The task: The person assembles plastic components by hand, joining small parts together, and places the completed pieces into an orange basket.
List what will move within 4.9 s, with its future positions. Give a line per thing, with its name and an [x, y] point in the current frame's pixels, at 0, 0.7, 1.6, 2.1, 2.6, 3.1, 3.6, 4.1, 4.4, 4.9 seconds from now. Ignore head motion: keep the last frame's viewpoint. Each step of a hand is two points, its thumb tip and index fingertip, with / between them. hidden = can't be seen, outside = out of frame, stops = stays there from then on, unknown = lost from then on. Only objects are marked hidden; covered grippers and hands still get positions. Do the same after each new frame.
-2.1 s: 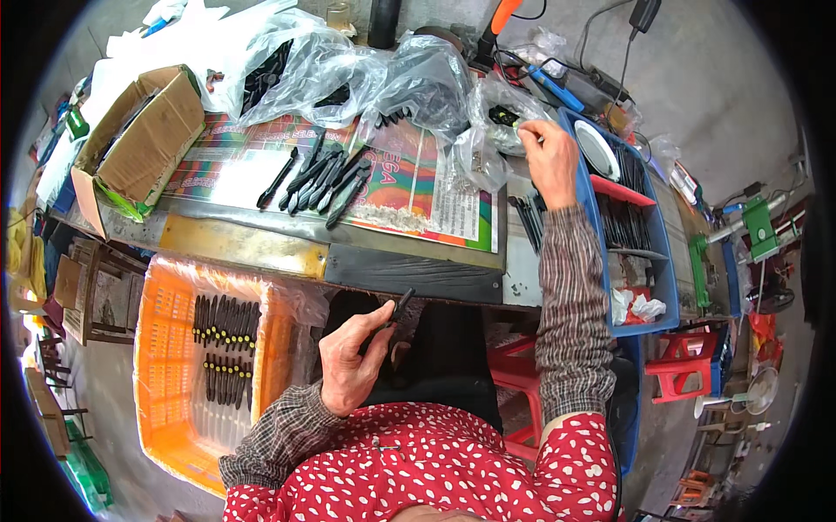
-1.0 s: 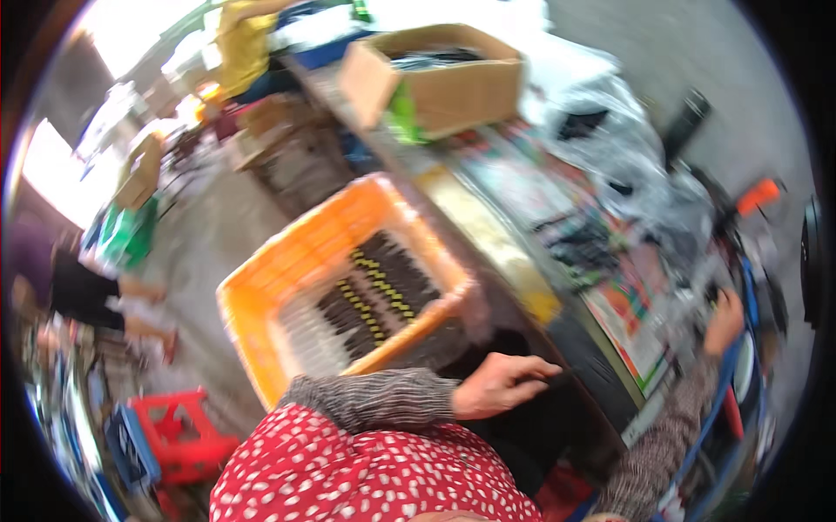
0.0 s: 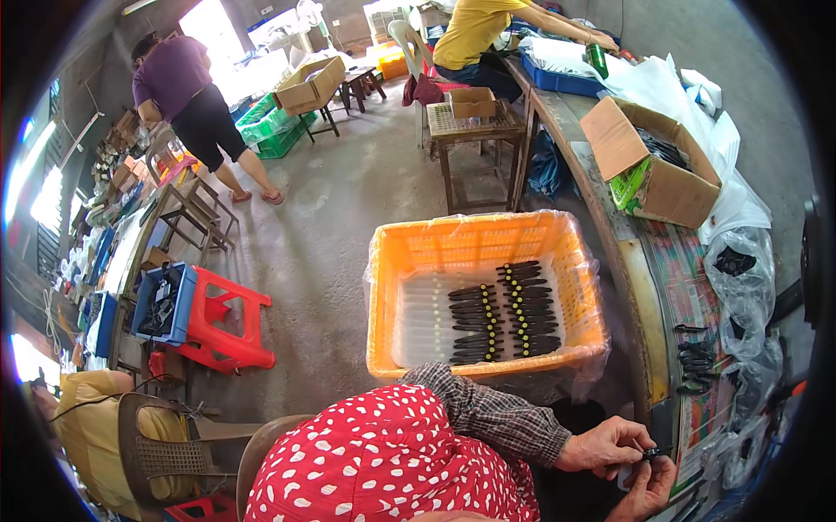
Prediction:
long black plastic handle piece: [649, 454] [630, 462] [622, 494] [619, 495] [619, 495] [619, 496] [622, 495] [625, 491] stops
small black and yellow round part: hidden [621, 477] [616, 503] [614, 503] [614, 502] [615, 502] [618, 499] [621, 495] stops
left hand: [638, 457]/[648, 451] [617, 465]/[631, 458] [613, 494]/[623, 491] [607, 495]/[621, 491] [605, 497]/[622, 491] [603, 497]/[623, 490] [604, 496]/[626, 489] [605, 493]/[626, 487] stops
right hand: [648, 463]/[655, 457] [612, 483]/[632, 476] [608, 501]/[624, 501] [606, 501]/[621, 503] [606, 501]/[619, 502] [607, 501]/[621, 503] [614, 500]/[619, 501] [620, 495]/[614, 499] [623, 494]/[612, 496] [613, 490]/[619, 494]

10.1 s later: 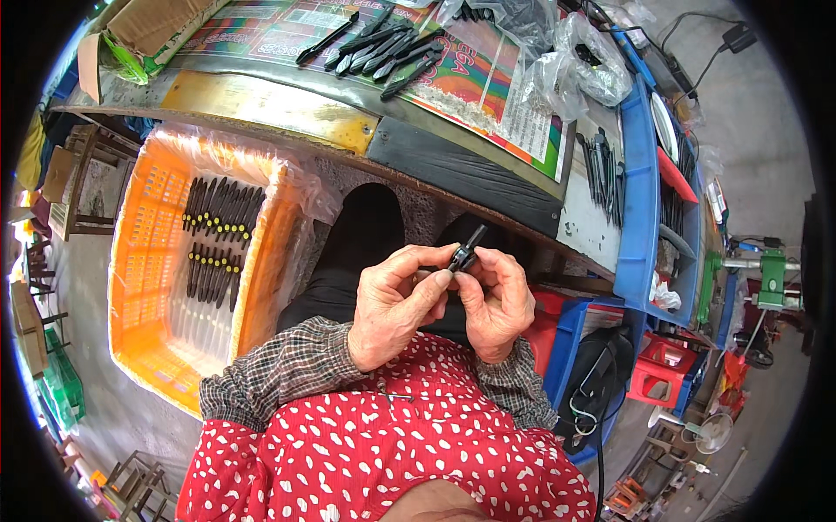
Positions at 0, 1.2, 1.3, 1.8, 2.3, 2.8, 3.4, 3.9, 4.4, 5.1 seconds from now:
right hand: [457, 272]/[480, 251] [459, 253]/[477, 250] [455, 254]/[478, 249] [453, 264]/[483, 248] [455, 268]/[480, 249] [457, 256]/[478, 252] [450, 268]/[482, 250] [457, 271]/[482, 248] [451, 265]/[478, 248] [458, 256]/[479, 249]

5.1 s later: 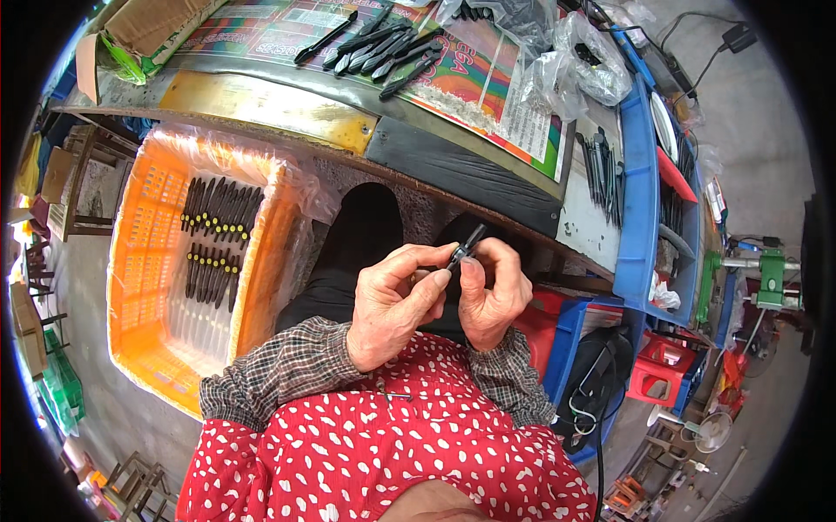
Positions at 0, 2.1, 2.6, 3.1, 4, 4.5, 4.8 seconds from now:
right hand: [457, 256]/[479, 250] [461, 266]/[496, 212] [455, 267]/[492, 214] [469, 261]/[503, 220] [449, 266]/[474, 258] [445, 264]/[464, 257] [444, 266]/[465, 262]

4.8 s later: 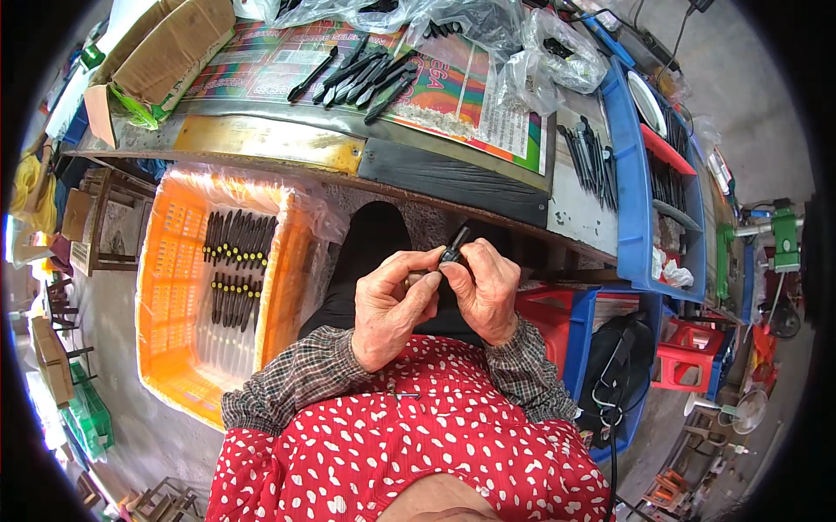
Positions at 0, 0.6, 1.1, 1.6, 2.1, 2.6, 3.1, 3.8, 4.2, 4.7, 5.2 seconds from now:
long black plastic handle piece: [451, 251] [449, 251] [449, 252] [451, 253] [449, 250] [451, 253] [452, 252] [452, 251] [454, 257] [446, 257] [387, 263]
small black and yellow round part: [451, 257] [449, 256] [449, 257] [451, 258] [449, 255] [452, 258] [452, 257] [454, 254] [457, 259] [423, 264] [389, 268]
left hand: [434, 281]/[442, 257] [434, 278]/[440, 250] [432, 282]/[439, 256] [434, 285]/[442, 259] [432, 281]/[441, 254] [435, 284]/[443, 257] [435, 285]/[444, 259] [436, 280]/[442, 253] [439, 281]/[445, 255] [432, 282]/[431, 254] [378, 287]/[384, 265]
right hand: [438, 264]/[459, 260] [439, 262]/[454, 259] [436, 265]/[459, 263] [442, 263]/[457, 268] [440, 263]/[453, 263] [439, 265]/[460, 262] [444, 261]/[456, 267] [446, 259]/[453, 261] [451, 261]/[461, 259] [454, 253]/[459, 267] [404, 266]/[417, 269]

